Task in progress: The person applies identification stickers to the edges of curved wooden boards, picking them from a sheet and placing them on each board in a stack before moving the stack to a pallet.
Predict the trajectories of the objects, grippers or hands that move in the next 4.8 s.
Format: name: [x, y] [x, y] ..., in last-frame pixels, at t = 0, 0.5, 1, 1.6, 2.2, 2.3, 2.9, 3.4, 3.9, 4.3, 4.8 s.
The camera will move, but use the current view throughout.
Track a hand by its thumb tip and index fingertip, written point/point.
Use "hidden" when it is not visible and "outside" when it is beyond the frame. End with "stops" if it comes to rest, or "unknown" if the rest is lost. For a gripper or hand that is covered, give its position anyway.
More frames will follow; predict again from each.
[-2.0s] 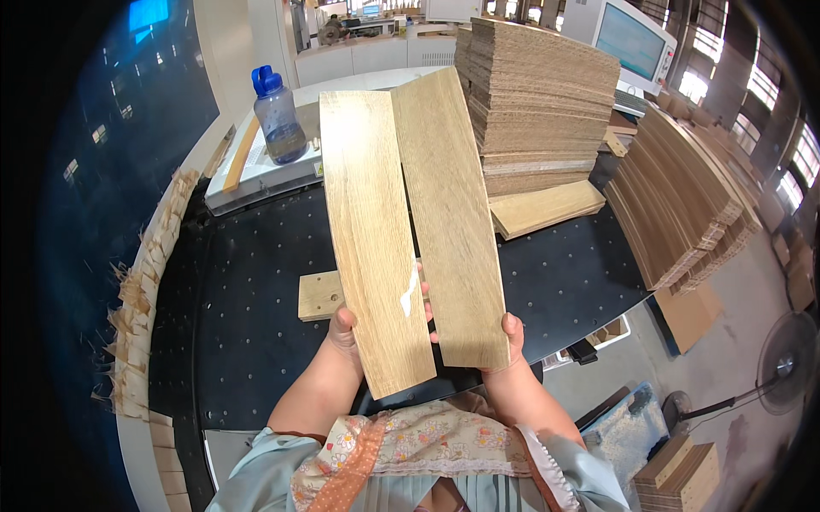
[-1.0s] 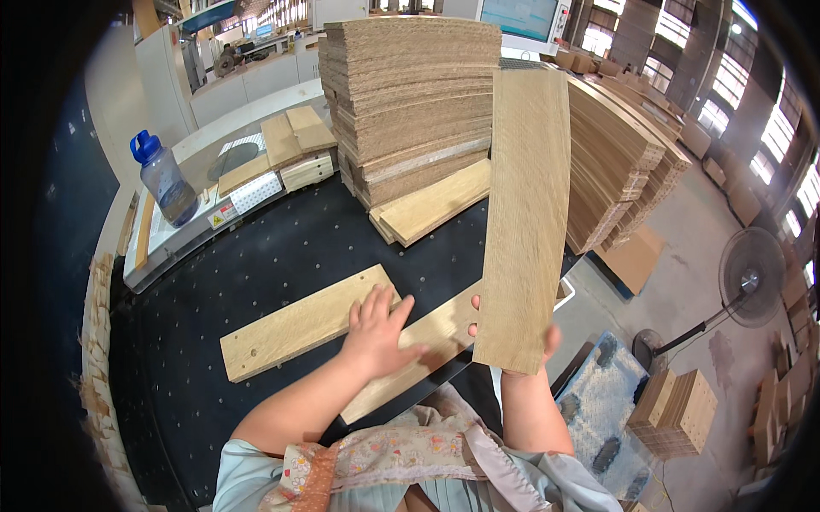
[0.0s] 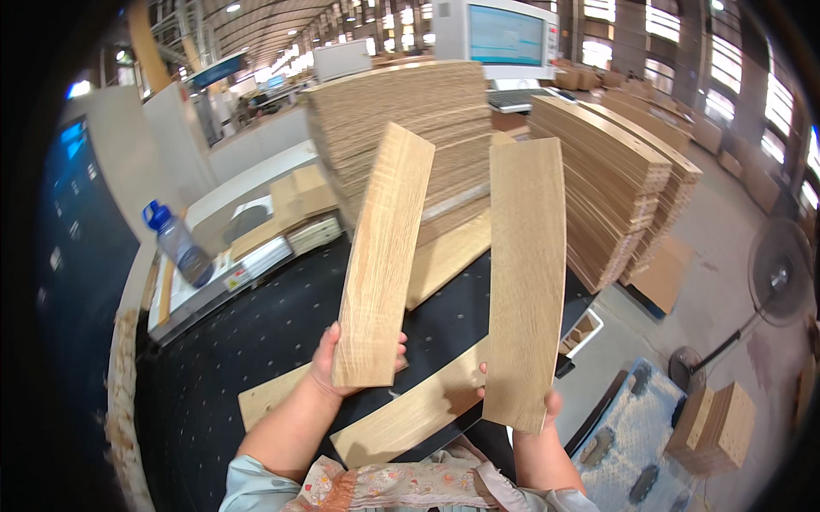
light oak-grain wooden board: [416, 413] [416, 413] [416, 413] [416, 413] [416, 413] [416, 413] [416, 413] [416, 413] [416, 413] [416, 413] [450, 418]
tan oak-grain wooden board: [527, 282] [370, 322] [247, 338] [168, 372] [205, 346] [207, 358] [179, 339] [178, 336] [186, 336] [190, 338] [187, 352]
light oak-grain wooden board: [383, 253] [260, 342] [229, 346] [160, 391] [211, 357] [214, 371] [183, 346] [180, 341] [189, 342] [193, 343] [188, 348]
left hand: [336, 323]/[388, 314] [268, 407]/[337, 372] [306, 429]/[336, 379] [219, 411]/[239, 353] [228, 379]/[221, 337] [226, 387]/[222, 351] [204, 346]/[198, 345] [196, 331]/[194, 334] [201, 334]/[197, 342] [193, 335]/[194, 338] [211, 338]/[205, 325]
right hand: [556, 395]/[512, 343] [470, 416]/[405, 359] [330, 443]/[327, 390] [292, 459]/[259, 417] [451, 356]/[460, 312] [528, 359]/[539, 326] [549, 354]/[561, 345] [536, 353]/[548, 342] [543, 368]/[555, 354] [545, 376]/[558, 359] [530, 376]/[543, 361]

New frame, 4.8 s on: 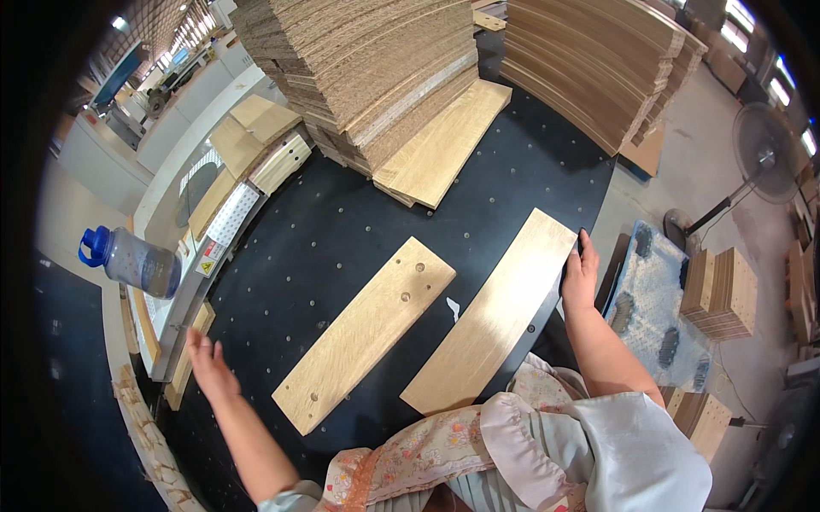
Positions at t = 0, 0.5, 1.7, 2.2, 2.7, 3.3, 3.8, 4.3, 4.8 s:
light oak-grain wooden board: [497, 317] [489, 298] [567, 250] [541, 257] [570, 255] [598, 241] [563, 233] [556, 226] [549, 249]
small white scrap of film: [454, 308] [450, 308] [577, 281] [559, 278] [528, 284] hidden hidden hidden hidden
left hand: [210, 343]/[198, 331] [459, 396]/[443, 351] [572, 276]/[571, 256] [558, 282]/[558, 281] [538, 283]/[541, 279] [566, 320]/[578, 296] [567, 312]/[566, 280] [555, 302]/[553, 290] [535, 295]/[535, 287]
right hand: [574, 252]/[581, 233] [572, 264]/[582, 226] [606, 313]/[599, 315] [595, 316]/[580, 322] [598, 333]/[589, 356] [622, 322]/[604, 350] [592, 300]/[585, 303] [592, 304]/[582, 305] [590, 316]/[575, 311]

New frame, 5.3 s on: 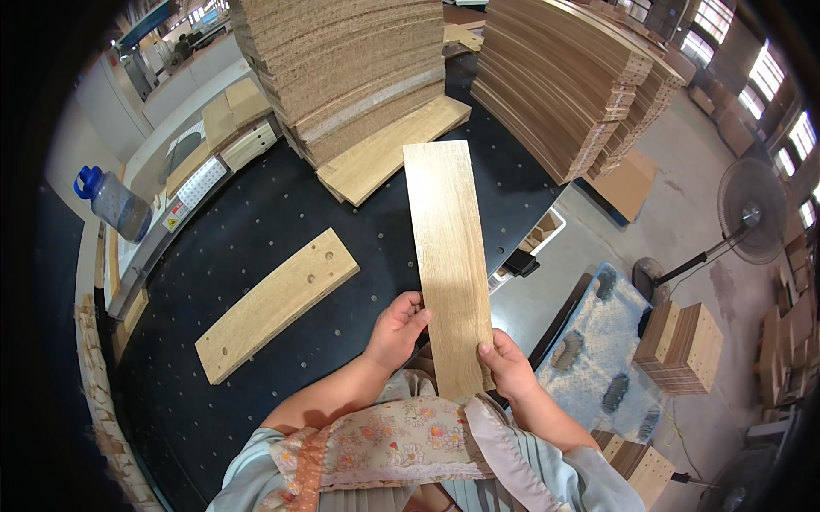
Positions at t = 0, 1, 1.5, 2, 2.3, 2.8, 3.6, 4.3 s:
light oak-grain wooden board: [451, 266] [452, 273] [485, 260] [474, 263] [438, 257] [433, 261] [438, 258] [482, 272]
left hand: [428, 311]/[434, 303] [423, 303]/[435, 294] [430, 319]/[439, 300] [438, 330]/[443, 304] [405, 308]/[420, 289] [406, 320]/[415, 290] [411, 318]/[419, 285] [435, 355]/[452, 329]
right hand: [482, 345]/[470, 338] [476, 354]/[470, 327] [490, 321]/[489, 301] [471, 357]/[475, 307] [434, 390]/[424, 347] [488, 325]/[479, 324] [459, 332]/[441, 333] [478, 338]/[459, 348]

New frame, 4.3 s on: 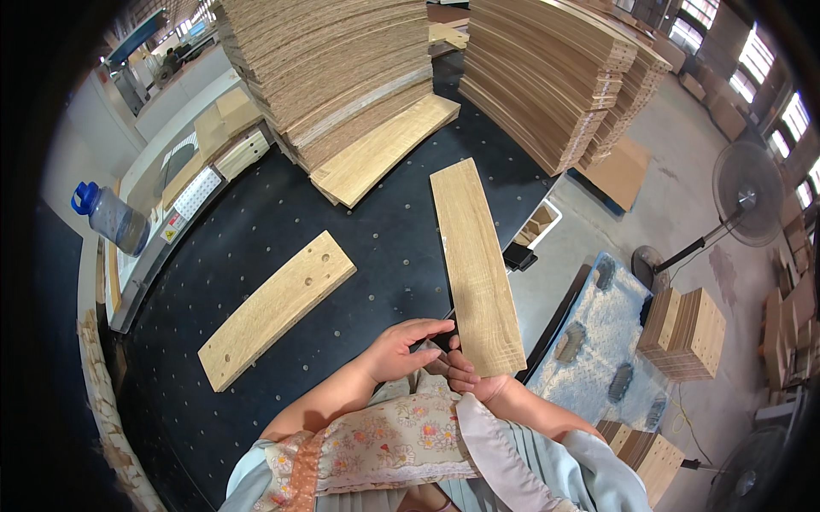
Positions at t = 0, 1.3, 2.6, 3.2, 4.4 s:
light oak-grain wooden board: [477, 266] [478, 265] [299, 389] [317, 368] [317, 368]
left hand: [434, 352]/[450, 325] [429, 344]/[444, 324] [328, 388]/[320, 334] [367, 212]/[357, 179] [263, 250]/[250, 236]
right hand: [476, 332]/[458, 343] [505, 349]/[494, 325] [445, 267]/[442, 259] [426, 281]/[430, 260] [433, 280]/[434, 261]

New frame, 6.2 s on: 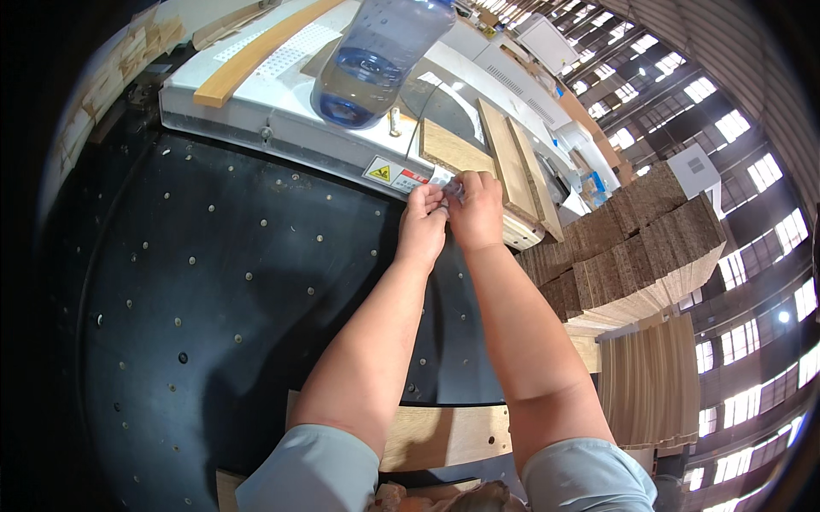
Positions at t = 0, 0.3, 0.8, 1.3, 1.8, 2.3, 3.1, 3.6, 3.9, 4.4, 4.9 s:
left hand: [443, 209]/[438, 186] [444, 208]/[432, 182] [451, 208]/[442, 180] [435, 207]/[424, 194] [429, 205]/[428, 197] [427, 198]/[426, 193] [426, 198]/[425, 195] stops
right hand: [455, 198]/[458, 182] [456, 196]/[459, 183] [459, 196]/[460, 179] [479, 210]/[486, 199] [478, 203]/[468, 202] [481, 200]/[466, 197] [484, 202]/[467, 195] [478, 201]/[464, 198] [474, 198]/[465, 198] [465, 201]/[472, 200] [465, 202]/[471, 200]

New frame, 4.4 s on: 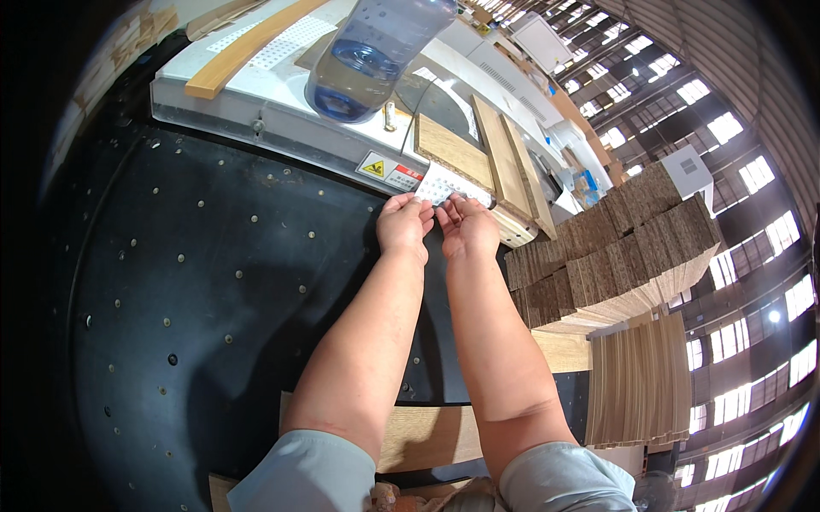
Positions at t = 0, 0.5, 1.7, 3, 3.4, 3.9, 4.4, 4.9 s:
left hand: [417, 197]/[416, 194] [417, 198]/[416, 195] [417, 197]/[416, 195] [432, 202]/[432, 198] [431, 196]/[439, 190] stops
right hand: [459, 198]/[466, 197] [459, 198]/[465, 196] [471, 201]/[473, 200] [471, 198]/[484, 190] [461, 197]/[470, 178] [456, 189]/[460, 172] [456, 188]/[459, 174] [455, 193]/[460, 180]

